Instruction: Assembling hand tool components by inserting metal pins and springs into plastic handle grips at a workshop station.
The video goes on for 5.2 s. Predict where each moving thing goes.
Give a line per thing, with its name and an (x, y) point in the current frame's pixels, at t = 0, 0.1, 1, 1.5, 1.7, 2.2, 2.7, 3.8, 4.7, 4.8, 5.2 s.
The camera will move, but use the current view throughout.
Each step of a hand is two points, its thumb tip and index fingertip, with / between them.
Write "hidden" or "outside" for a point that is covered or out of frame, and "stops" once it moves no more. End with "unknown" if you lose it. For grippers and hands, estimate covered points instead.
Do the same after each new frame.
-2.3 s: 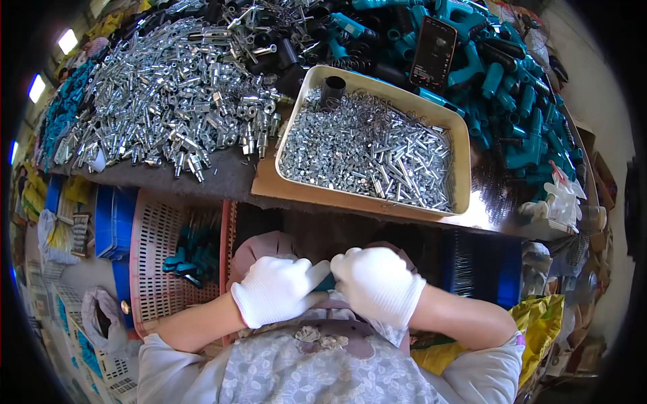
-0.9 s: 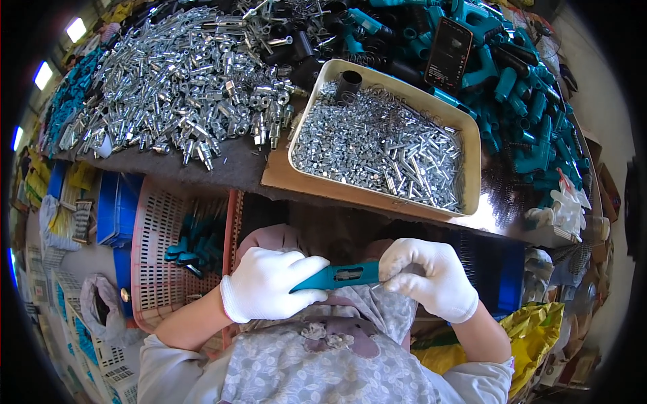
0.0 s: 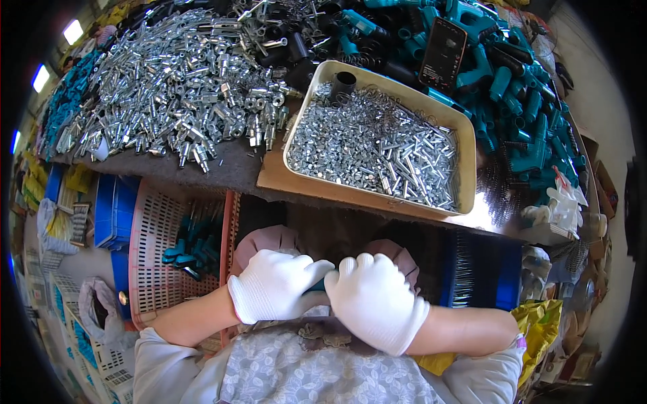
teal tube housing with metal nozzle: (319, 286) (325, 283) (323, 255) (316, 255) (314, 252) (311, 260) (319, 264) (305, 222) (315, 211) (315, 208) (281, 207)
left hand: (327, 297)/(325, 272) (327, 298)/(323, 275) (308, 277)/(318, 237) (311, 275)/(313, 239) (308, 273)/(311, 237) (310, 268)/(323, 216) (315, 272)/(329, 226) (294, 249)/(295, 219) (303, 246)/(310, 210) (306, 244)/(310, 208) (265, 223)/(290, 201)
right hand: (348, 289)/(350, 282) (345, 285)/(347, 275) (339, 158)/(347, 151) (348, 143)/(353, 143) (351, 146)/(357, 145) (321, 248)/(328, 241) (330, 277)/(326, 244) (347, 168)/(358, 164) (312, 229)/(322, 208) (305, 222)/(320, 202) (337, 97)/(350, 82)

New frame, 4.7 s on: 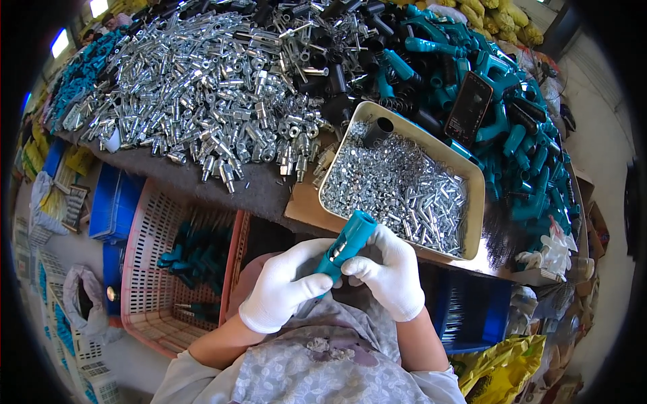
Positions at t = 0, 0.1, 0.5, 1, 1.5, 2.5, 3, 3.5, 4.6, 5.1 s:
teal tube housing with metal nozzle: (343, 248) (343, 246) (312, 242) (347, 266) (365, 299) (359, 306) (353, 313) (354, 303) (359, 301) (350, 304)
black plastic sleeve: (378, 132) (378, 132) (386, 127) (399, 239) (412, 277) (384, 293) (371, 309) (374, 298) stops
left hand: (329, 280)/(336, 246) (332, 279)/(336, 244) (299, 257)/(319, 236) (332, 287)/(343, 263) (348, 317)/(357, 297) (381, 315)/(377, 286) (372, 333)/(377, 292) (377, 322)/(377, 279) (382, 323)/(388, 274) (378, 325)/(384, 277)
right hand: (338, 265)/(348, 246) (335, 259)/(348, 240) (372, 140)/(385, 127) (407, 257)/(407, 219) (421, 285)/(429, 273) (396, 305)/(409, 274) (468, 223)/(476, 222) (478, 225)/(486, 225) (530, 207)/(546, 211) (527, 194)/(539, 193)

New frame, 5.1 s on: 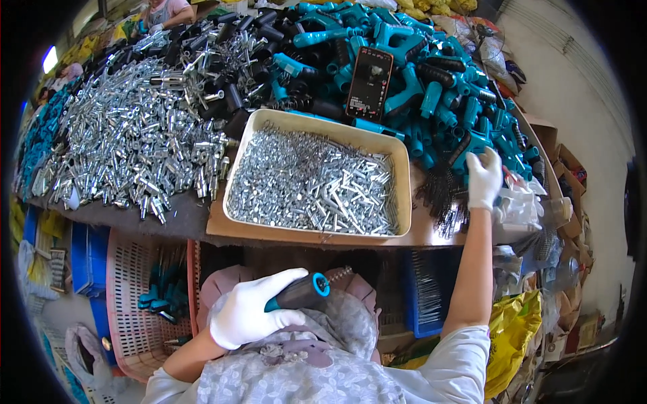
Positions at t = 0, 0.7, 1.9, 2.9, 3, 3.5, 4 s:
teal tube housing with metal nozzle: (273, 304) (262, 304) (244, 320) hidden hidden hidden (192, 284)
black plastic sleeve: (300, 293) (290, 291) (270, 319) (253, 301) (254, 323) (265, 337) (238, 298)
teal and black pistol grip handle: (471, 149) (447, 224) (316, 315) (259, 298) (300, 332) (308, 343) (293, 317)
left hand: (307, 322)/(302, 273) (294, 319)/(287, 271) (261, 339)/(273, 304) (252, 316)/(250, 301) (247, 322)/(246, 309) (255, 338)/(258, 324) (222, 288)/(221, 282)
right hand: (469, 152)/(484, 148) (441, 230)/(433, 205) (312, 321)/(296, 305) (308, 343)/(312, 321) (342, 282)/(317, 277) (328, 301)/(295, 293) (293, 294)/(281, 308)

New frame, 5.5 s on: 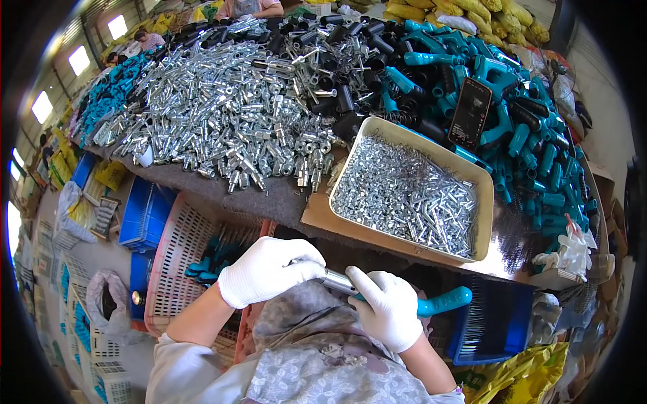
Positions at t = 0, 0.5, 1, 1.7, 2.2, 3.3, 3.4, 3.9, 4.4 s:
teal tube housing with metal nozzle: (349, 286) (357, 298) (360, 302) (359, 302) (366, 302) (391, 315) (370, 311) (366, 293) hidden
black plastic sleeve: hidden hidden hidden hidden hidden (356, 328) (338, 325) hidden hidden
teal and black pistol grip handle: (437, 303) (420, 306) (428, 309) (432, 308) (433, 308) (309, 332) (293, 330) (342, 317) (346, 322)
left hand: (316, 270)/(321, 265) (321, 305)/(328, 253) (319, 302)/(328, 265) (330, 296)/(336, 278) (323, 308)/(342, 303) (304, 340)/(319, 305) (291, 337)/(303, 311) (340, 318)/(343, 298) (350, 322)/(353, 302)
right hand: (353, 302)/(351, 268) (352, 314)/(349, 293) (351, 319)/(352, 294) (353, 314)/(357, 289) (355, 316)/(358, 292) (472, 268)/(458, 271) (436, 269)/(423, 271) (379, 270)/(375, 267) (353, 282)/(348, 282)

